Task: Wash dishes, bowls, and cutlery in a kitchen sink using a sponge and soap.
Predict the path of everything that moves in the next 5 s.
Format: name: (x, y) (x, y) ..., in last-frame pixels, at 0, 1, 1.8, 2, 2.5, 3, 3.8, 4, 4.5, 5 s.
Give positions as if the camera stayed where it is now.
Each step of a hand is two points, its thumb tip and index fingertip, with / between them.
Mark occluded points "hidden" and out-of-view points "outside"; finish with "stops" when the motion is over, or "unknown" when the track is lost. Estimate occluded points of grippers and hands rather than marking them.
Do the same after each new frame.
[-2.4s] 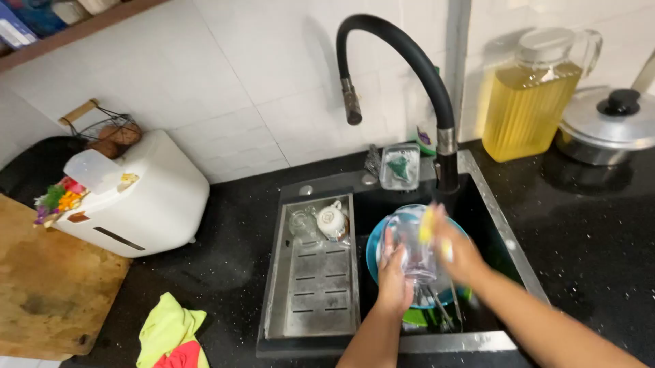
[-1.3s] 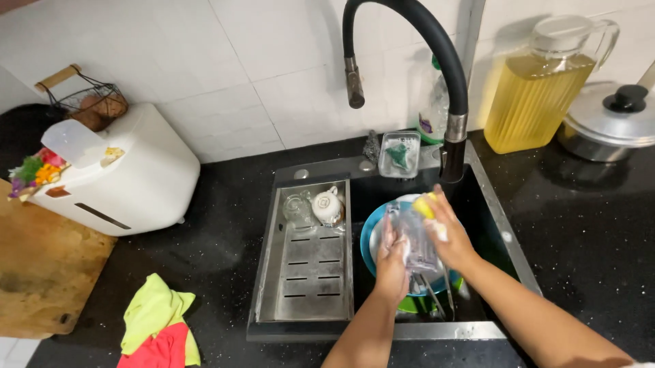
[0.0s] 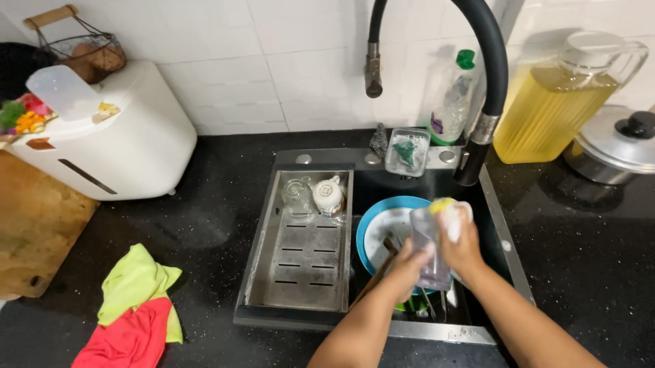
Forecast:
clear plastic mug: (431, 248) (421, 242) (431, 257) (406, 230) (430, 249) (411, 240) (406, 241) (406, 239) (419, 254) (437, 245)
yellow sponge: (442, 209) (429, 230) (420, 224) (419, 228) (429, 209) (419, 234) (409, 253) (411, 265) (415, 233) (468, 208)
left hand: (432, 246)/(419, 235) (407, 237)/(406, 226) (429, 242)/(429, 237) (401, 224)/(420, 225) (424, 250)/(417, 237) (401, 234)/(419, 231) (397, 231)/(408, 230) (391, 227)/(405, 227) (408, 249)/(406, 222) (402, 234)/(416, 248)
right hand: (442, 212)/(450, 210) (432, 235)/(439, 224) (431, 226)/(426, 213) (434, 230)/(427, 224) (431, 247)/(436, 222) (439, 262)/(434, 229) (411, 275)/(409, 265) (420, 269)/(417, 249) (421, 256)/(419, 246) (478, 206)/(480, 206)

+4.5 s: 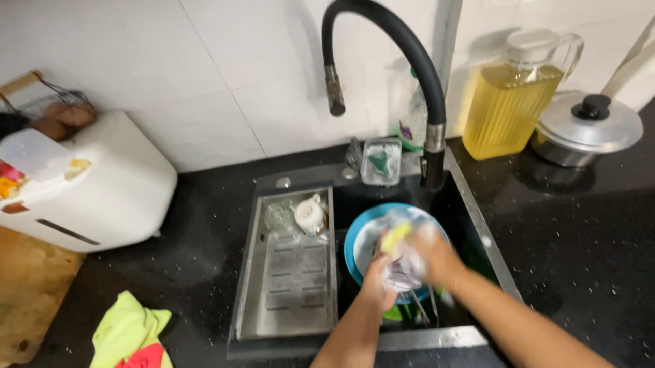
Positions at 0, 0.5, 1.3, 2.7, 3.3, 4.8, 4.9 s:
clear plastic mug: (402, 258) (420, 247) (403, 250) (407, 246) (399, 248) (401, 256) (397, 256)
yellow sponge: (395, 238) (444, 206) (411, 249) (400, 253) hidden hidden hidden
left hand: (390, 255)/(387, 227) (384, 241)/(401, 251) (366, 241)/(366, 231) (375, 239)/(371, 223) (377, 242)/(369, 231) (421, 269)/(394, 236) (417, 269)/(394, 242)
right hand: (404, 260)/(400, 251) (451, 204)/(453, 204) (414, 266)/(415, 248) (416, 277)/(392, 244) (426, 270)/(403, 249) (407, 266)/(401, 258) (413, 262)/(402, 241)

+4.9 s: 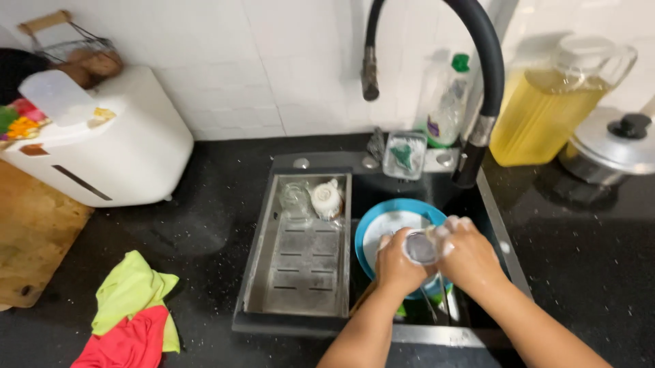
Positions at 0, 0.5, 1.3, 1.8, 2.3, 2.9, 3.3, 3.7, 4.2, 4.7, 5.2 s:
clear plastic mug: (421, 248) (402, 233) (402, 230) (414, 235) (452, 199) (446, 207) (448, 207) (453, 230) (456, 224) (457, 214) (458, 211)
metal tap handle: (369, 77) (369, 77) (370, 63) (377, 70) stops
left hand: (441, 264)/(419, 234) (419, 242)/(386, 216) (422, 239)/(386, 212) (432, 250)/(401, 217) (470, 209)/(450, 179) (465, 218)/(454, 185) (471, 208)/(455, 180) (477, 194)/(473, 187) (469, 189)/(480, 173) (450, 194)/(446, 192) (452, 196)/(437, 199)
right hand: (437, 256)/(428, 234) (390, 157)/(408, 129) (367, 93)/(368, 73) (407, 207)/(405, 204) (458, 191)/(463, 199) (446, 189)/(442, 186) (455, 181)/(438, 186) (471, 182)/(445, 191) (473, 182)/(444, 184) (483, 179)/(455, 183) (487, 183)/(464, 182)

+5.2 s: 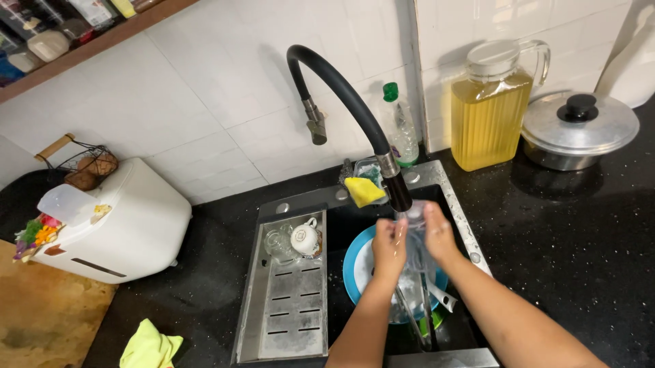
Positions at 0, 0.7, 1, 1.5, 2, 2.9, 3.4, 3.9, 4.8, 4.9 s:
clear plastic mug: (416, 235) (394, 242) (397, 244) (400, 236) (409, 237) (405, 240) (415, 230) (383, 245) (401, 246) (400, 243)
left hand: (405, 223)/(396, 227) (379, 230)/(378, 219) (365, 235)/(375, 224) (387, 234)/(379, 227) (408, 272)/(414, 242) (400, 280)/(393, 235) (362, 245)/(360, 242) (379, 260)/(357, 231) (382, 249)/(387, 243) (378, 249)/(388, 246)
right hand: (433, 205)/(417, 206) (407, 216)/(402, 226) (408, 214)/(407, 241) (422, 212)/(431, 208) (410, 211)/(427, 206) (411, 224)/(415, 202) (415, 253)/(418, 206) (404, 243)/(400, 237) (412, 261)/(391, 255) (412, 259)/(398, 256)

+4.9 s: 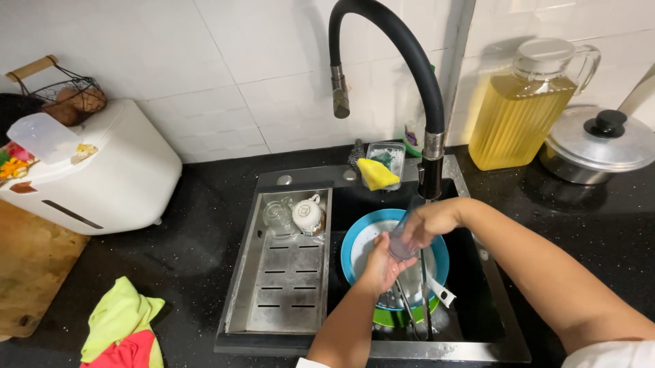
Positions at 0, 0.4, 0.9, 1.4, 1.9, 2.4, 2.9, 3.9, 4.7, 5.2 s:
clear plastic mug: (409, 230) (405, 224) (406, 225) (416, 225) (419, 227) (415, 225) (416, 221) (394, 231) (341, 207) (293, 173)
left hand: (384, 234)/(393, 232) (383, 228)/(398, 231) (406, 232)/(386, 207) (385, 227)/(416, 241) (396, 229)/(425, 242) (388, 227)/(412, 240) (383, 222)/(419, 232) (375, 224)/(369, 219) (339, 208)/(313, 202) (309, 169)/(278, 156)
right hand: (424, 247)/(407, 243) (421, 237)/(420, 229) (427, 216)/(422, 223) (421, 244)/(408, 223) (404, 195)/(423, 202) (427, 234)/(425, 229) (433, 221)/(434, 218) (341, 138)/(345, 98) (395, 224)/(395, 210) (392, 244)/(389, 232)

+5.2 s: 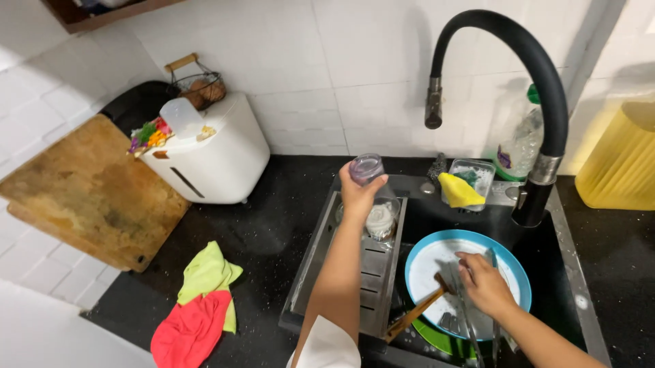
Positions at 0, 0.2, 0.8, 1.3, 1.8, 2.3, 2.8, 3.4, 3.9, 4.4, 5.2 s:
wooden utensil: (417, 310) (417, 310) (417, 310) (417, 310) (437, 301) (442, 297) (438, 309) (443, 324) (435, 272) (423, 244) hidden
metal tongs: (481, 317) (481, 317) (481, 317) (481, 317) (489, 317) (511, 312) (533, 289) (533, 289) (533, 289) (516, 290) hidden
white-handled utensil: (527, 330) (527, 330) (527, 330) (527, 330) (527, 330) (527, 330) (527, 330) (527, 330) (527, 330) (544, 294) hidden
white ceramic bowl: (464, 284) (464, 284) (464, 284) (464, 284) (464, 284) (464, 284) (464, 284) (464, 284) (469, 278) (463, 290) (518, 293)
left hand: (385, 177)/(357, 162) (387, 176)/(357, 164) (389, 181)/(353, 168) (394, 189)/(348, 172) (452, 302)/(447, 283) (418, 315)/(418, 312) (439, 314)/(440, 304) (450, 303)/(447, 299) (444, 264)/(455, 274) (415, 240)/(436, 252) (438, 265)/(442, 270)
right hand: (460, 269)/(458, 255) (462, 267)/(459, 255) (466, 267)/(463, 254) (476, 258)/(474, 246) (462, 314)/(459, 295) (486, 326)/(468, 304) (475, 337)/(470, 334) (462, 323)/(460, 323) (472, 327)/(469, 321) (478, 312)/(472, 297) (551, 268)/(541, 271)

